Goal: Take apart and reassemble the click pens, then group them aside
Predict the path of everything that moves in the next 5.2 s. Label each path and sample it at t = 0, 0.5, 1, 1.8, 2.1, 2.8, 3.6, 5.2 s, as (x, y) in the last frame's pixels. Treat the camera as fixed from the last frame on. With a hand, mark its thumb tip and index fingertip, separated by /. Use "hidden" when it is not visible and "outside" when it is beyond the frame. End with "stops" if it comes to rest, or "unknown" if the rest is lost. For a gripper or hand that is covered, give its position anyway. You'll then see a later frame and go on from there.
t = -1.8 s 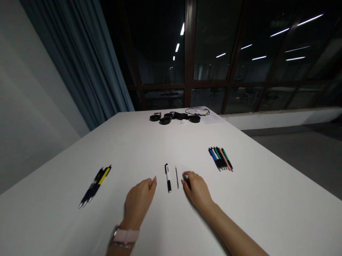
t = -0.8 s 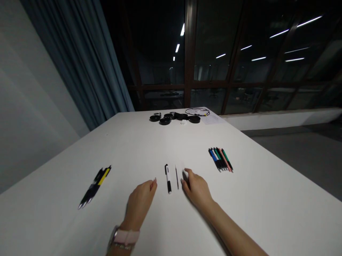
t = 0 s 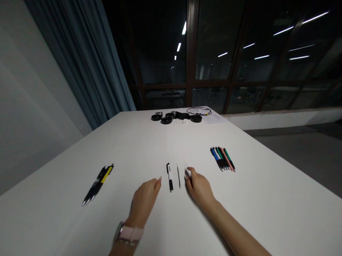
white and black click pen: (170, 177) (170, 177) (170, 177) (161, 172) (160, 171) (152, 165) (144, 166) (158, 181)
thin ink refill: (178, 176) (178, 176) (178, 177) (176, 174) (174, 174) (171, 182) (166, 179) (180, 178)
left hand: (159, 180)/(157, 193) (159, 179)/(157, 192) (169, 181)/(166, 189) (162, 177)/(161, 187) (163, 174)/(161, 186) (156, 166)/(156, 175) (151, 165)/(149, 177) (167, 172)/(165, 187)
right hand: (189, 177)/(187, 170) (193, 176)/(189, 166) (184, 183)/(177, 170) (177, 184)/(171, 173) (177, 184)/(170, 174) (179, 187)/(175, 184) (177, 188)/(172, 185) (187, 171)/(188, 168)

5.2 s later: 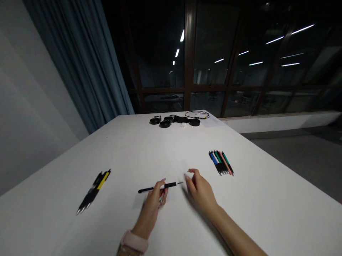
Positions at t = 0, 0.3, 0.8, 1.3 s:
right hand: (186, 176)/(187, 173) (185, 182)/(184, 173) (183, 176)/(185, 181) (183, 178)/(183, 177)

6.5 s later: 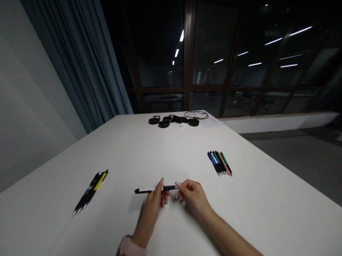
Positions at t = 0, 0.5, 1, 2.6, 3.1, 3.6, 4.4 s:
white and black click pen: (156, 189) (160, 191) (158, 189) (159, 190) (158, 189) (155, 189) (184, 165)
right hand: (176, 183)/(179, 191) (180, 179)/(183, 201) (177, 183)/(180, 192) (176, 184)/(178, 198) (174, 187)/(175, 202) (172, 193)/(174, 204) (194, 172)/(194, 175)

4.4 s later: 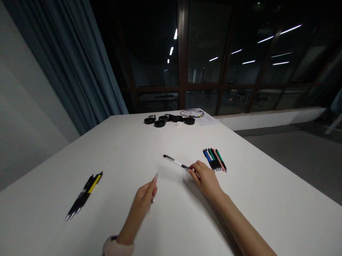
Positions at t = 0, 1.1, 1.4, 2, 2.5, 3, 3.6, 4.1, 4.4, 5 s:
white and black click pen: (179, 164) (162, 184) (169, 174) (227, 160) (227, 161) (223, 160) stops
yellow and black click pen: (91, 188) (91, 188) (91, 188) (91, 188) (91, 188) (91, 188) (91, 188) (91, 188) (85, 192) (97, 190)
left hand: (158, 178)/(153, 195) (147, 173)/(155, 179) (141, 173)/(154, 173) (128, 176)/(129, 177) (129, 177)/(130, 178) (132, 176)/(132, 180) (134, 176)/(135, 180) (65, 194)/(70, 190) (93, 192)/(88, 194) (100, 192)/(92, 197)
right hand: (189, 170)/(190, 173) (175, 187)/(178, 191) (183, 176)/(187, 181) (229, 162)/(231, 167) (229, 163)/(232, 165) (202, 164)/(203, 170) (178, 186)/(181, 195) stops

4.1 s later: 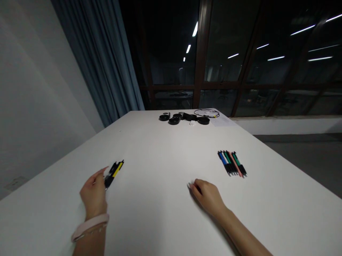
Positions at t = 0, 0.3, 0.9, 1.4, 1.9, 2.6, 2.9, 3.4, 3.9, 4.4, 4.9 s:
yellow and black click pen: (114, 175) (115, 175) (123, 175) (161, 172) (187, 185) (186, 184) (186, 178) (180, 176) (178, 176) (178, 176) (176, 177)
silver pen tip cone: hidden hidden hidden hidden (187, 203) (191, 196) (193, 192) (197, 186) hidden hidden hidden
left hand: (100, 174)/(103, 171) (119, 176)/(115, 177) (125, 177)/(118, 180) (160, 176)/(158, 178) (183, 183)/(182, 190) (174, 178)/(173, 189) (178, 177)/(180, 184) (182, 175)/(185, 177) (182, 174)/(184, 176) (190, 177)/(188, 180) (185, 176)/(184, 185)
right hand: (192, 184)/(195, 193) (192, 184)/(195, 193) (192, 184)/(195, 193) (193, 184)/(195, 193) (193, 184)/(195, 192) (187, 190)/(189, 196) (187, 182)/(190, 195) (193, 172)/(195, 193) (191, 176)/(193, 195) (192, 175)/(191, 192) (188, 184)/(189, 191)

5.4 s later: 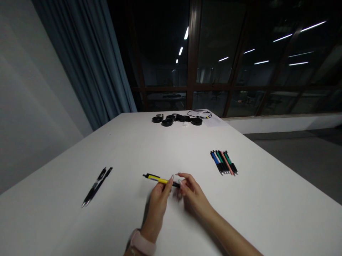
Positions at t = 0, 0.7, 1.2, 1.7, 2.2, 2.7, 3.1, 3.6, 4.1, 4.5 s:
yellow and black click pen: (162, 181) (165, 182) (161, 181) (156, 178) (151, 175) (169, 187) (174, 185) stops
thin ink refill: hidden hidden hidden (176, 184) (182, 175) (183, 177) (185, 179) stops
silver pen tip cone: hidden (184, 189) (181, 185) (181, 186) hidden hidden hidden (193, 179) (196, 182) (196, 182)
left hand: (175, 178)/(173, 187) (173, 179)/(172, 188) (172, 178)/(171, 187) (165, 176)/(167, 181) (157, 173)/(157, 182) (172, 184)/(168, 198) (176, 183)/(172, 193) (168, 178)/(166, 190) (151, 175)/(148, 188) (167, 181)/(163, 193)
right hand: (180, 182)/(177, 177) (181, 179)/(177, 176) (180, 180)/(179, 177) (180, 184)/(181, 190) (188, 178)/(189, 183) (190, 183)/(188, 183) (187, 187)/(184, 189) (193, 181)/(189, 175) (204, 170)/(202, 166) (208, 169)/(205, 164)

